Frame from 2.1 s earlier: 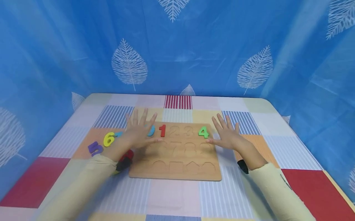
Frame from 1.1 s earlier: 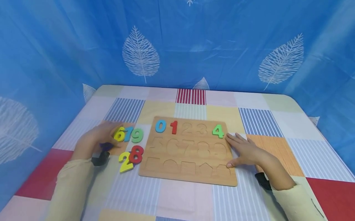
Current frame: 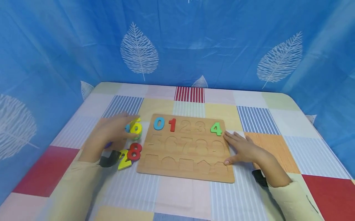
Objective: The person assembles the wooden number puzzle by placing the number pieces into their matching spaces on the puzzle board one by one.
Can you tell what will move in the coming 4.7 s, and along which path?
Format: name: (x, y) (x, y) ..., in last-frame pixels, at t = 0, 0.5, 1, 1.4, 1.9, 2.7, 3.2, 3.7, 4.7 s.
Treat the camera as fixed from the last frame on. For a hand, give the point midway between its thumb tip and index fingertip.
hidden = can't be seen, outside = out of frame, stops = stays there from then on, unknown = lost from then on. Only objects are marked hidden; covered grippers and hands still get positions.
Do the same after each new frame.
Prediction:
yellow number 6 piece: (136, 127) (166, 135) (171, 139) stops
left hand: (139, 128) (169, 136) (174, 140) (174, 141) (174, 142) (174, 144) (172, 141) (146, 126) (128, 130)

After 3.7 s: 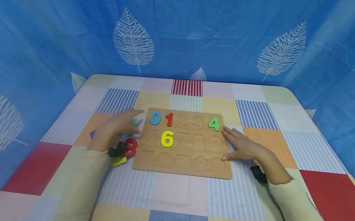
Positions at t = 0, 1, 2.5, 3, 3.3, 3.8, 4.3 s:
blue number 7 piece: (122, 125) (123, 123) (181, 134) (187, 136) stops
left hand: (142, 122) (124, 127) (184, 135) (191, 137) (191, 138) stops

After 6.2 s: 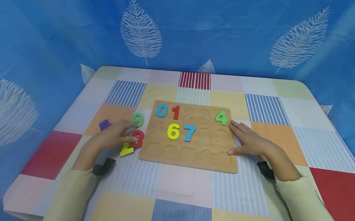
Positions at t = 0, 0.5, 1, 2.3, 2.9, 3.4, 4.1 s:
yellow number 2 piece: (126, 149) (126, 146) (119, 142) (189, 111) (195, 114) (195, 114) (191, 115)
left hand: (137, 134) (131, 146) (124, 142) (193, 112) (198, 115) (198, 115) (196, 112)

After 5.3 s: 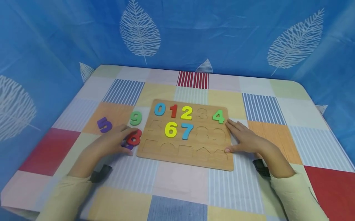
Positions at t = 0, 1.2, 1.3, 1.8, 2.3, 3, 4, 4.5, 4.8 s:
purple number 3 piece: (129, 144) (146, 124) (154, 120) (188, 111) (206, 113) stops
left hand: (136, 142) (152, 123) (159, 120) (193, 112) (211, 114) (212, 115) (209, 117) stops

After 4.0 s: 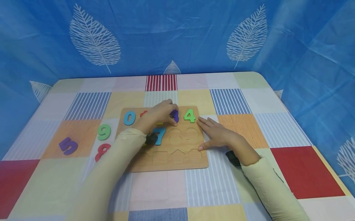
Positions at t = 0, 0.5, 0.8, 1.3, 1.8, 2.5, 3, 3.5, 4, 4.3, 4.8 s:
red number 8 piece: (103, 152) (103, 152) (103, 152) (103, 152) (103, 152) (103, 152) (102, 151) (104, 149) (110, 143) (140, 137) (173, 133)
left hand: (179, 118) (179, 118) (178, 117) (176, 116) (146, 112) (110, 143) (103, 152) (105, 150) (114, 145) (143, 137) (175, 133)

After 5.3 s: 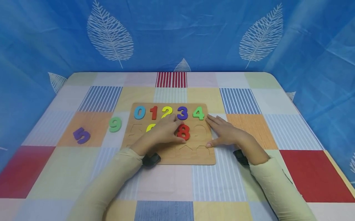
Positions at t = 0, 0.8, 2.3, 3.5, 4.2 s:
green number 9 piece: (115, 125) (115, 125) (114, 125) (184, 131) (204, 132)
left hand: (186, 133) (184, 133) (115, 124) (188, 130) (207, 132)

